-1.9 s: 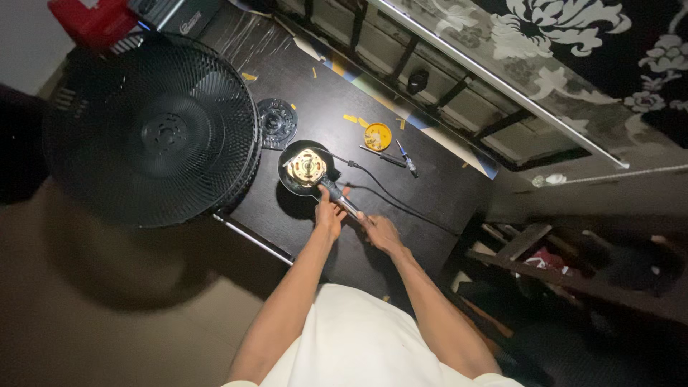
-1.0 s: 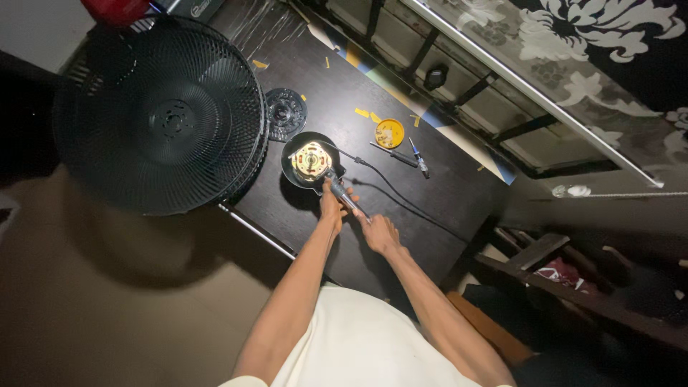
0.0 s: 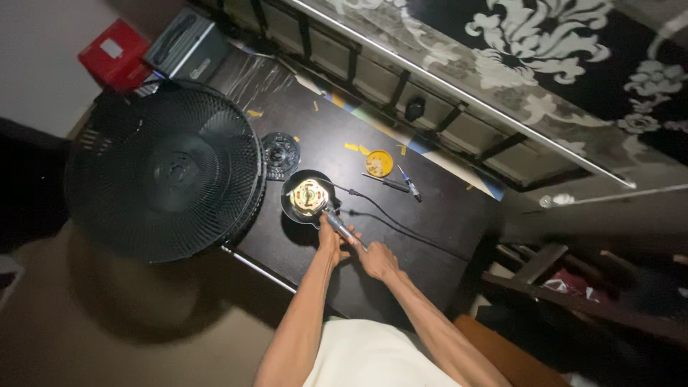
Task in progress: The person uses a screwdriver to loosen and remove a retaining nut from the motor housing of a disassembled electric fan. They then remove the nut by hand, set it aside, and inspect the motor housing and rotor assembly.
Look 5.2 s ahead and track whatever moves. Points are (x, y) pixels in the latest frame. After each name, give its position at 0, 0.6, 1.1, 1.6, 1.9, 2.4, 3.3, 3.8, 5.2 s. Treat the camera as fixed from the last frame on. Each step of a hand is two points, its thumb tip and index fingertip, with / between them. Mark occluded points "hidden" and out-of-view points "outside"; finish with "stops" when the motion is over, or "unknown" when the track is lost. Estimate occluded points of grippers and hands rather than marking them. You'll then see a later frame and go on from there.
left hand: (325, 213)/(342, 216) (332, 218)/(350, 221) (331, 216)/(351, 223) (351, 229)/(356, 239) (344, 232)/(348, 237) (321, 228)/(327, 229) (322, 222)/(328, 224) (336, 226)/(340, 229) (346, 238)/(350, 241)
right hand: (351, 239)/(369, 259) (360, 244)/(374, 268) (359, 241)/(373, 259) (359, 237)/(363, 252) (356, 237)/(357, 250) (353, 234)/(361, 253) (350, 239)/(360, 249) (353, 235)/(363, 246) (351, 237)/(364, 239)

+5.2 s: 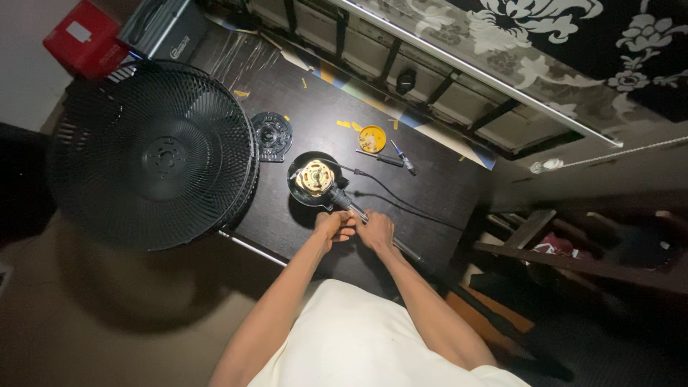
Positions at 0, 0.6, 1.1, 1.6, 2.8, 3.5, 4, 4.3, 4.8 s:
fan motor housing with metal pole: (316, 180) (316, 176) (313, 174) (311, 174) (333, 179) (330, 182) (323, 180) (318, 180) (312, 180)
round yellow lid with screws: (372, 139) (372, 139) (372, 139) (373, 137) (443, 192) (435, 197) stops
left hand: (347, 213)/(351, 216) (361, 205)/(365, 212) (360, 187)/(366, 186) (361, 187)/(366, 185) (423, 219)/(426, 217) (407, 225)/(410, 224) (391, 220)/(396, 219) (365, 204)/(369, 206) (342, 203)/(348, 210)
right hand: (353, 212)/(365, 213) (377, 180)/(381, 185) (383, 146)/(387, 152) (384, 142)/(381, 149) (447, 191)/(450, 190) (442, 189)/(442, 188) (423, 190)/(420, 191) (380, 200)/(376, 200) (350, 204)/(348, 204)

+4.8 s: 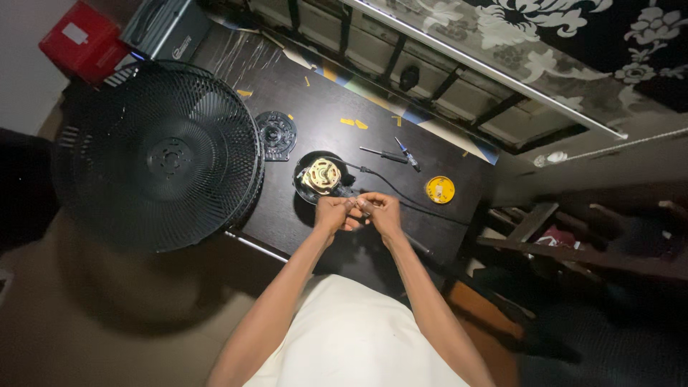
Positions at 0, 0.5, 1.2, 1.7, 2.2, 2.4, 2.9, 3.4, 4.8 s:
black-handled screwdriver: (387, 155) (387, 155) (387, 155) (387, 155) (387, 155) (387, 155) (387, 155) (382, 155) (388, 180)
left hand: (352, 199)/(358, 206) (341, 199)/(346, 200) (341, 201)/(346, 203) (340, 199)/(346, 199) (342, 198)/(347, 199) (342, 198)/(347, 199) (344, 195)/(351, 193) (348, 188)/(352, 187) (354, 187)/(359, 194)
right hand: (360, 200)/(358, 200) (364, 191)/(362, 191) (357, 190)/(358, 191) (354, 190)/(356, 189) (352, 188)/(357, 192) (351, 186)/(357, 191) (367, 182)/(366, 185) (391, 161)/(392, 148) (386, 178)/(383, 177)

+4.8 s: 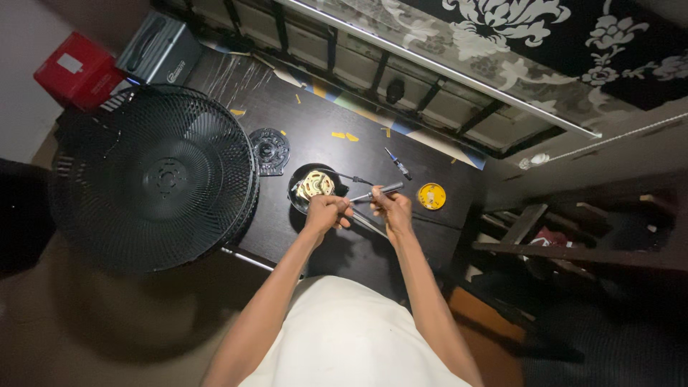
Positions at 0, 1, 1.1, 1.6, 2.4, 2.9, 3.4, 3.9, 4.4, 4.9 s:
black-handled screwdriver: (378, 192) (368, 192) (368, 192) (358, 191) (360, 193) (359, 193) (358, 190) (359, 189) (352, 197) (350, 200)
left hand: (344, 201)/(350, 207) (338, 214)/(341, 200) (338, 214)/(341, 200) (338, 213)/(344, 201) (338, 214)/(343, 200) (339, 214)/(344, 200) (348, 201)/(346, 192) (346, 198)/(350, 193) (343, 219)/(347, 220) (329, 204)/(340, 212)
right hand: (375, 190)/(373, 190) (359, 195)/(363, 190) (359, 194)/(364, 189) (353, 197)/(354, 187) (351, 196)/(359, 190) (348, 190)/(360, 193) (343, 181)/(366, 191) (354, 195)/(356, 178) (361, 201)/(354, 193) (354, 193)/(353, 190)

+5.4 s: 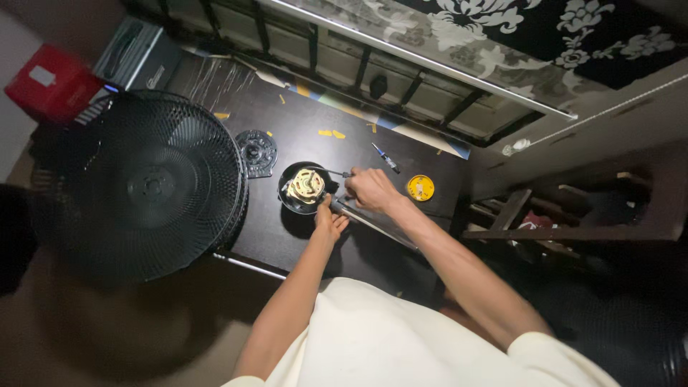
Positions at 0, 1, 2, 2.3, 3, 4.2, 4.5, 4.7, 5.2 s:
right hand: (358, 196)/(355, 193) (365, 199)/(354, 189) (359, 197)/(354, 189) (354, 190)/(355, 187) (365, 193)/(364, 186) (357, 194)/(352, 188) (339, 184)/(348, 177) (354, 194)/(350, 182) (360, 195)/(350, 189)

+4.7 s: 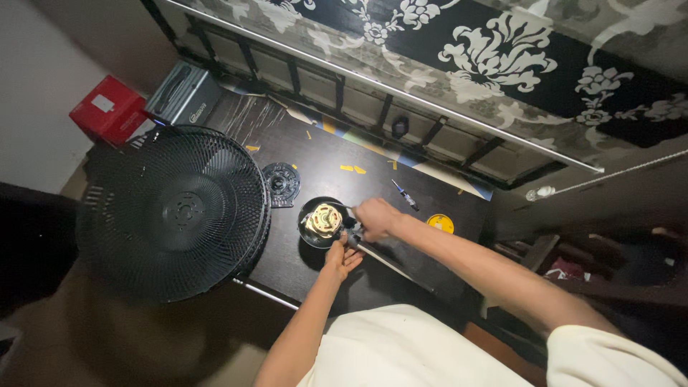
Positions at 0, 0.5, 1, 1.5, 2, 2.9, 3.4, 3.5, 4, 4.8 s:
left hand: (344, 233)/(353, 243) (344, 232)/(353, 241) (344, 233)/(352, 242) (344, 232)/(353, 240) (344, 228)/(351, 241) (352, 233)/(353, 242) (351, 244)/(352, 245) (351, 245)/(354, 245) (354, 245)/(355, 245) (352, 238)/(352, 245)
right hand: (368, 232)/(365, 220) (374, 234)/(365, 226) (366, 236)/(365, 221) (371, 233)/(366, 226) (361, 240)/(364, 229) (360, 220)/(365, 215) (373, 232)/(363, 224) (370, 232)/(364, 224) (357, 228)/(361, 218) (355, 220)/(360, 214)

